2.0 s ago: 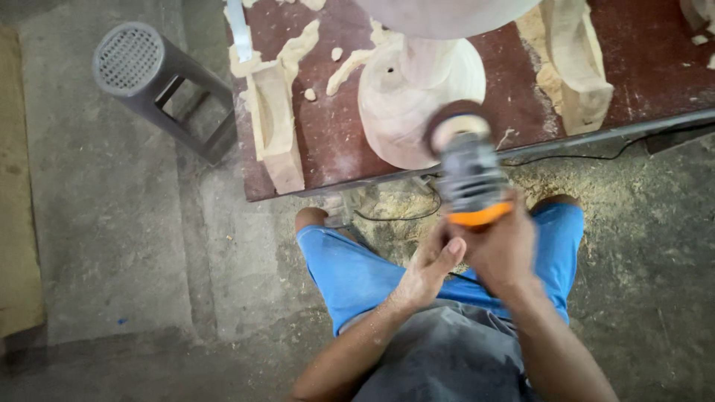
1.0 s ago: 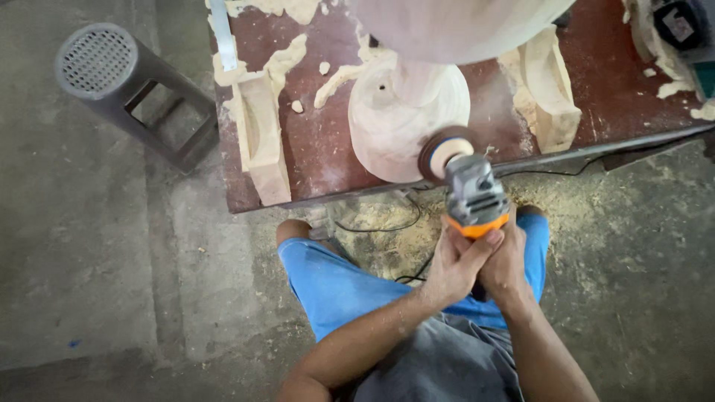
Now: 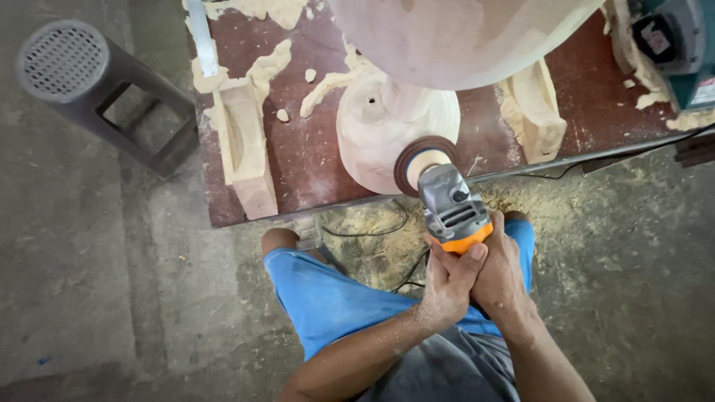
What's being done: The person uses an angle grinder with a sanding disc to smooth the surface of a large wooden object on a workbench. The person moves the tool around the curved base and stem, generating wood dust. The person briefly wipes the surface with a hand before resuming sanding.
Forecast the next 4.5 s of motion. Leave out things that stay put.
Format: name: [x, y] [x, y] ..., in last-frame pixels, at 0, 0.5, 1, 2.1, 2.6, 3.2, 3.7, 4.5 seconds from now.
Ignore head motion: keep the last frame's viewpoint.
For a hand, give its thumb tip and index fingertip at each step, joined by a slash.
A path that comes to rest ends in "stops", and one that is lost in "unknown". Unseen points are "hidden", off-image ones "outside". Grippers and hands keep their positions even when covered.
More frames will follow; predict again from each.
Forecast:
orange and grey angle grinder: [460, 224] [488, 208] [417, 211] [387, 206] [479, 192] [410, 203] [472, 188] [404, 189]
left hand: [479, 249]/[479, 227] [505, 237]/[500, 210] [432, 235]/[431, 213] [400, 237]/[390, 216] [504, 219]/[505, 199] [402, 221]/[427, 202] [490, 220]/[498, 217] [419, 216]/[433, 223]
right hand: [440, 247]/[475, 217] [466, 230]/[489, 212] [428, 231]/[444, 206] [412, 233]/[426, 214] [459, 221]/[491, 196] [427, 230]/[444, 201] [446, 222]/[494, 183] [406, 223]/[437, 190]

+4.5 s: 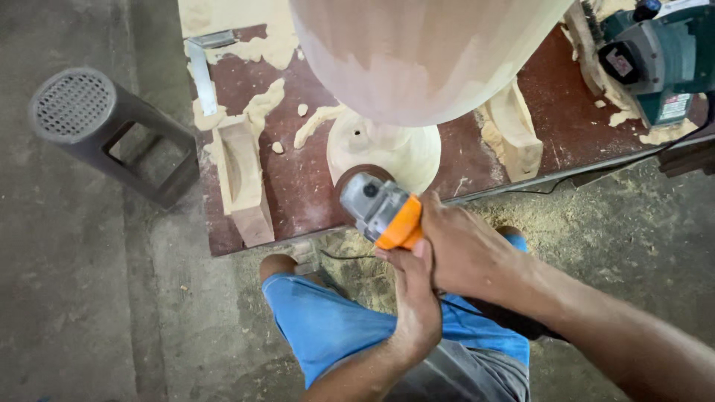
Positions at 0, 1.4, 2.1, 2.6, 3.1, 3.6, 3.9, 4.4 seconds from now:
orange and grey angle grinder: [393, 218] [439, 184] [506, 149] [525, 145] [379, 261] [475, 204] [423, 225] [495, 179]
left hand: [408, 243]/[423, 248] [483, 229]/[473, 213] [560, 213]/[536, 173] [571, 212]/[552, 168] [394, 290]/[387, 266] [489, 240]/[480, 222] [444, 261]/[443, 242] [516, 222]/[498, 209]
right hand: [395, 252]/[425, 219] [420, 229]/[434, 193] [488, 193]/[488, 166] [516, 195]/[497, 159] [402, 285]/[412, 248] [458, 231]/[481, 217] [413, 258]/[438, 232] [474, 212]/[486, 197]

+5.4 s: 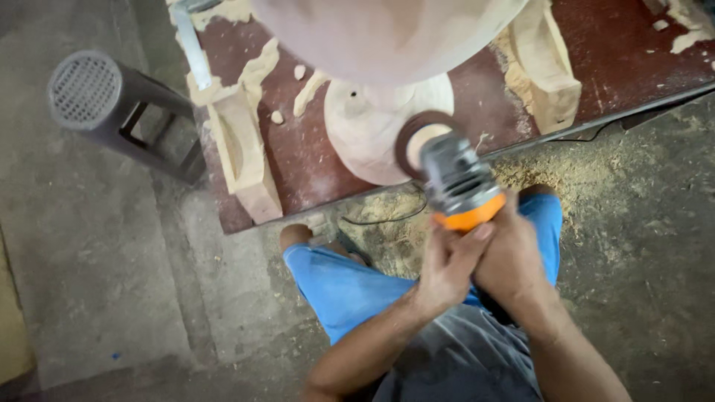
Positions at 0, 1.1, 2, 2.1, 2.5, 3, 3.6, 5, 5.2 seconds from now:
orange and grey angle grinder: [466, 200] [449, 214] [412, 228] [429, 229] [471, 218] [425, 216] [485, 206] [373, 192] [383, 187]
left hand: [487, 228]/[493, 208] [454, 241]/[460, 210] [413, 259]/[419, 220] [435, 257]/[441, 224] [471, 240]/[477, 211] [428, 241]/[433, 209] [488, 236]/[478, 210] [362, 221]/[393, 190] [371, 217]/[391, 182]
right hand: [455, 225]/[489, 195] [433, 238]/[475, 198] [409, 252]/[435, 209] [421, 251]/[447, 211] [438, 235]/[491, 203] [417, 238]/[450, 199] [448, 220]/[491, 202] [384, 219]/[405, 198] [386, 212]/[417, 192]

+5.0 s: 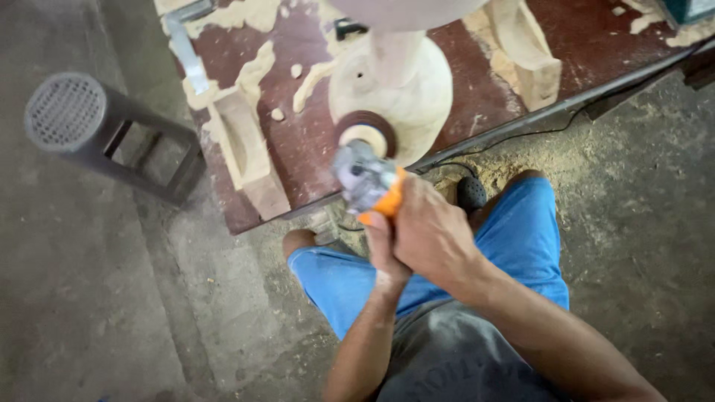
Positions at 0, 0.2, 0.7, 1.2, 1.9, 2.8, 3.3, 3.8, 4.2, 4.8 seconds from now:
orange and grey angle grinder: [379, 190] [388, 184] [469, 183] [488, 168] [458, 170] [382, 178] [485, 197] [369, 185] [430, 199] [498, 191]
left hand: [372, 218]/[395, 188] [380, 213]/[393, 180] [487, 198]/[483, 181] [499, 188]/[499, 174] [473, 187]/[475, 166] [374, 211]/[388, 184] [492, 218]/[498, 200] [354, 215]/[387, 181] [432, 226]/[441, 188] [505, 212]/[510, 191]
right hand: [392, 214]/[410, 192] [394, 206]/[421, 186] [451, 209]/[481, 179] [472, 197]/[493, 172] [460, 199]/[488, 167] [394, 206]/[415, 180] [451, 221]/[497, 189] [374, 205]/[398, 176] [432, 220]/[457, 179] [474, 215]/[519, 174]

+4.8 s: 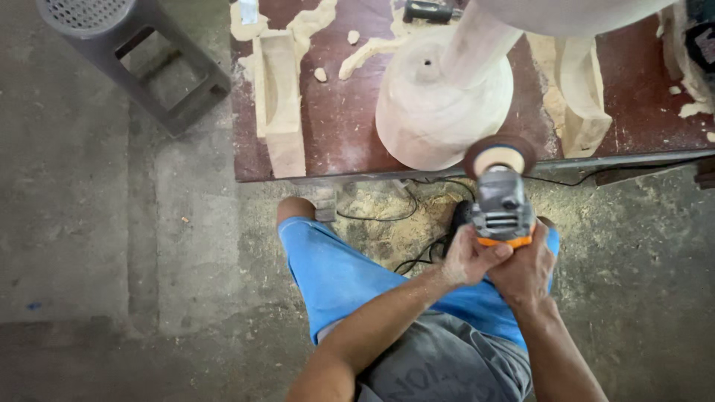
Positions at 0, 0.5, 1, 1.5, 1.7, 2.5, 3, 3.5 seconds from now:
orange and grey angle grinder: [503, 227] [400, 180] [441, 200] [401, 167] [406, 170] [476, 222] [392, 159] [472, 209]
left hand: [506, 249]/[514, 230] [376, 206]/[432, 175] [421, 226]/[470, 204] [378, 192]/[428, 166] [382, 198]/[433, 169] [479, 244]/[494, 221] [367, 177]/[408, 153] [471, 230]/[491, 208]
right hand: [472, 244]/[525, 217] [400, 197]/[437, 181] [447, 219]/[475, 207] [400, 187]/[434, 173] [405, 190]/[443, 174] [468, 250]/[512, 219] [393, 190]/[428, 161] [473, 237]/[508, 209]

